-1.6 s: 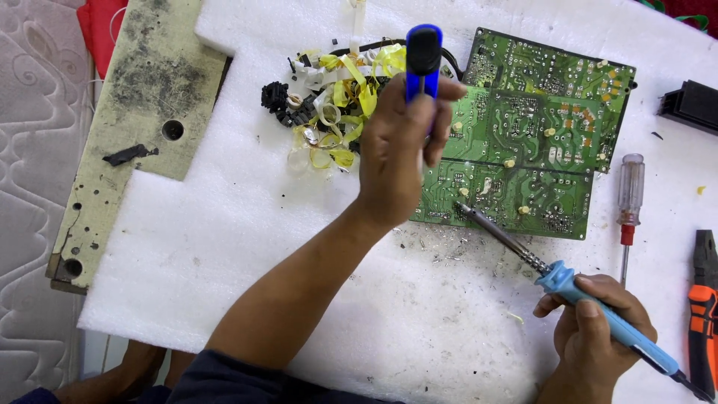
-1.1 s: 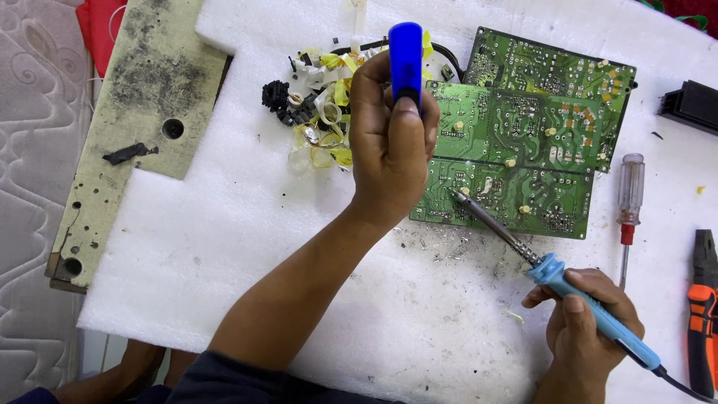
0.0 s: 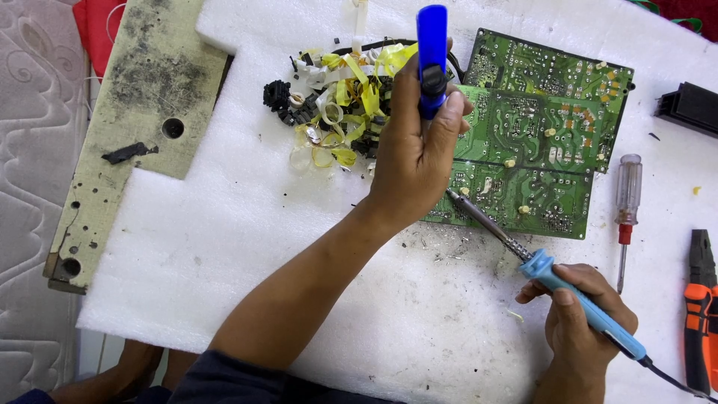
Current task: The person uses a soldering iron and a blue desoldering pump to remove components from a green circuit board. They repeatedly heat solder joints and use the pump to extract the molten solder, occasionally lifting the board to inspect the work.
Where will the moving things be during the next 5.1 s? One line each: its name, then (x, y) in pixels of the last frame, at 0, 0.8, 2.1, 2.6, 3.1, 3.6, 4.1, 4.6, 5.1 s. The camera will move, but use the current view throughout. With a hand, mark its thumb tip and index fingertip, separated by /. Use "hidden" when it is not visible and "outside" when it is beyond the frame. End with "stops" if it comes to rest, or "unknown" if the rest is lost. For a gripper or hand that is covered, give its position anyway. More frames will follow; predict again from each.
blue desoldering pump: (432, 99) (435, 100) (459, 114) (412, 121) (411, 114) (460, 137) (477, 141) (483, 147) (482, 148)
soldering iron with light blue handle: (540, 267) (537, 265) (581, 270) (610, 269) (614, 273) (617, 276) (607, 277) (602, 276) (599, 278)
left hand: (455, 104)/(441, 55) (454, 105)/(445, 51) (478, 126)/(475, 71) (370, 92)/(431, 153) (407, 97)/(430, 83) (476, 152)/(490, 121) (499, 152)/(506, 115) (504, 160)/(509, 138) (505, 161)/(512, 124)
right hand: (558, 289)/(558, 266) (549, 286)/(551, 266) (613, 286)/(604, 270) (657, 287)/(634, 272) (666, 287)/(636, 276) (674, 288)/(638, 279) (663, 287)/(629, 280) (654, 285)/(624, 279) (646, 283)/(623, 282)

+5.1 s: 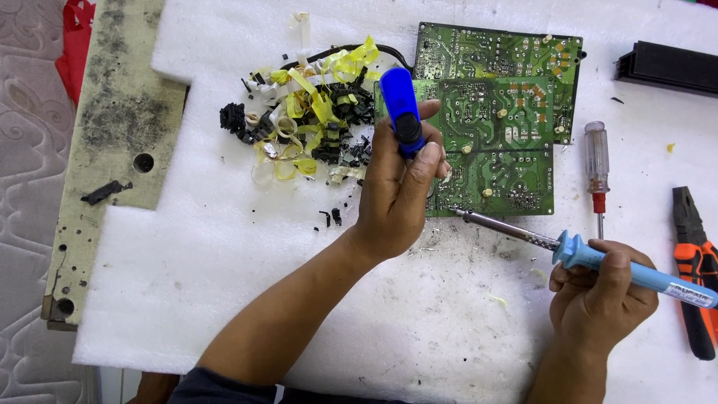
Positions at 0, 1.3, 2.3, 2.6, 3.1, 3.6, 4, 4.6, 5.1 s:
blue desoldering pump: (411, 140) (416, 140) (409, 143) (411, 144) (416, 149) (427, 158) (374, 149) (388, 139) (394, 141)
soldering iron with light blue handle: (571, 250) (575, 230) (581, 227) (580, 226) (582, 225) (623, 228) (603, 229) (587, 224) (577, 221)
left hand: (432, 150)/(435, 113) (435, 151)/(438, 109) (427, 149)/(433, 124) (428, 152)/(435, 135) (432, 156)/(440, 127) (445, 168)/(460, 146) (359, 114)/(397, 162) (387, 129)/(407, 106) (401, 139)/(415, 109)
right hand: (615, 249)/(595, 251) (623, 210)/(607, 234) (622, 212)/(604, 223) (622, 211)/(604, 218) (630, 212)/(606, 221) (690, 223)/(651, 232) (668, 215)/(632, 226) (644, 210)/(611, 220) (630, 209)/(601, 218)

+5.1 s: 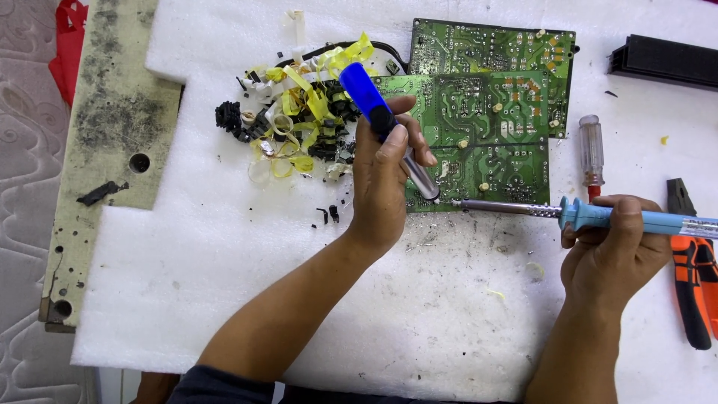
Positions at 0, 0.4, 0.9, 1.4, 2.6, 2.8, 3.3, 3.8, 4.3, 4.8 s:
blue desoldering pump: (392, 135) (391, 136) (399, 142) (406, 146) (366, 136) (362, 133) (365, 135) stops
soldering iron with light blue handle: (574, 213) (575, 216) (575, 222) (573, 223) (609, 220) (605, 219) stops
left hand: (399, 133)/(412, 103) (404, 135)/(414, 106) (416, 148)/(421, 113) (423, 153)/(429, 118) (349, 101)/(394, 96) (354, 103)/(379, 62) (357, 111)/(393, 110) (375, 121)/(404, 116) stops
right hand: (627, 199)/(598, 209) (626, 200)/(601, 210) (625, 206)/(604, 221) (624, 206)/(601, 212) (676, 208)/(636, 217) (672, 206)/(633, 216) (665, 207)/(629, 216) stops

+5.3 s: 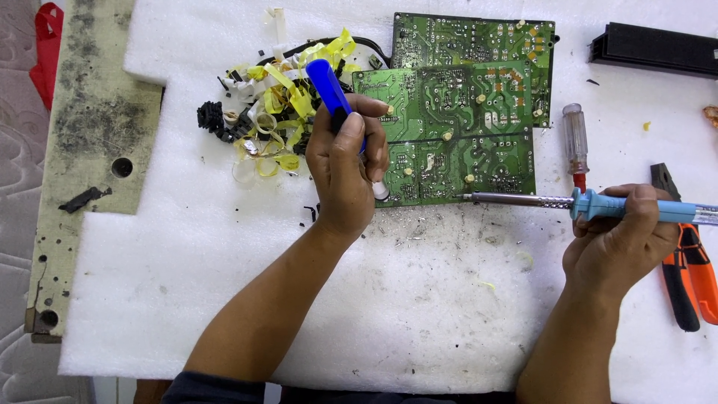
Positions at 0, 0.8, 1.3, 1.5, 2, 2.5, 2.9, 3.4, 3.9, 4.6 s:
blue desoldering pump: (349, 132) (349, 133) (354, 133) (354, 132) (354, 132) (336, 119) (339, 115) (368, 108) (377, 105) (343, 96)
soldering iron with light blue handle: (586, 204) (585, 204) (582, 206) (581, 205) (583, 211) (613, 198) (622, 196) (629, 192) (643, 191) (627, 115)
left hand: (357, 118)/(381, 114) (357, 118)/(381, 115) (362, 120)/(384, 115) (362, 120)/(384, 115) (362, 121)/(381, 115) (349, 116)/(350, 89) (359, 116)/(348, 80) (395, 111)/(373, 69) (404, 110)/(384, 59) (350, 86)/(339, 45)
right hand: (645, 190)/(611, 203) (641, 193)/(608, 203) (621, 192)/(601, 198) (620, 189)/(599, 194) (618, 200)/(606, 204) (660, 187)/(634, 196) (668, 185)/(640, 195) (678, 188)/(651, 191) (705, 185)/(663, 187) (688, 70)/(647, 100)

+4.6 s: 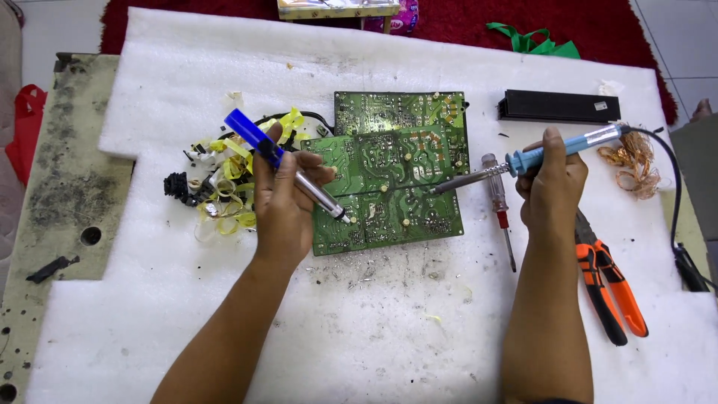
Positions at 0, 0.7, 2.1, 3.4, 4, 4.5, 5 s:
blue desoldering pump: (285, 165) (300, 128) (336, 141) (336, 141) (339, 142) (334, 128) (340, 119)
soldering iron with light blue handle: (519, 164) (546, 163) (511, 169) stops
left hand: (289, 157)/(279, 126) (307, 124)/(299, 96) (347, 143)/(351, 118) (349, 145)/(352, 120) (351, 145)/(358, 119) (348, 128)/(350, 103) (353, 122)/(358, 99)
right hand: (553, 130)/(531, 152) (586, 137)/(559, 160) (545, 140)/(524, 163) (537, 140)/(525, 167) (541, 135)/(528, 165) (543, 143)/(523, 162) (546, 147)/(527, 163)

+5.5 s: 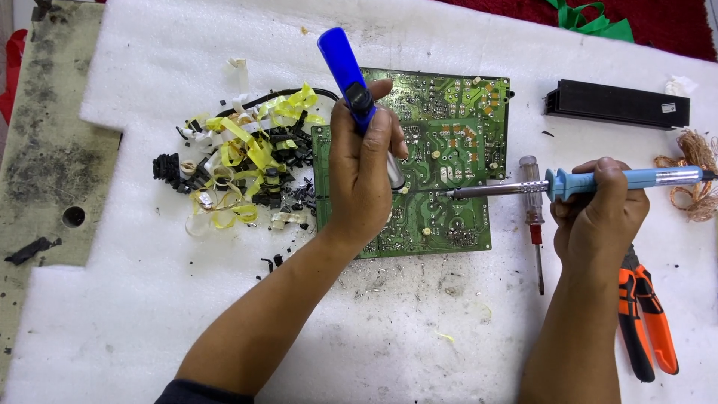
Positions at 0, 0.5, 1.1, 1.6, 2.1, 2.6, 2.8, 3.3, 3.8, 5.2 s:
blue desoldering pump: (365, 113) (368, 119) (386, 128) (386, 133) (393, 139) (407, 152) (341, 147) (325, 112) (347, 114) (390, 138)
soldering iron with light blue handle: (560, 185) (563, 194) (562, 198) (561, 202) (563, 193) (602, 186) (575, 188) (568, 189) (564, 191) (554, 217)
left hand: (381, 119)/(389, 89) (384, 125)/(395, 93) (407, 133)/(410, 108) (406, 136)/(413, 119) (418, 143)/(419, 124) (434, 158)/(441, 142) (272, 131)/(366, 173) (322, 97)/(340, 76) (357, 110)/(373, 88) (410, 146)/(412, 112)
right hand: (605, 163)/(579, 179) (599, 170)/(583, 183) (594, 176)/(582, 187) (590, 181)/(580, 192) (596, 172)/(579, 184) (651, 171)/(620, 181) (620, 168)/(594, 181) (610, 168)/(585, 183) (606, 169)/(582, 185) (578, 211)/(579, 207)

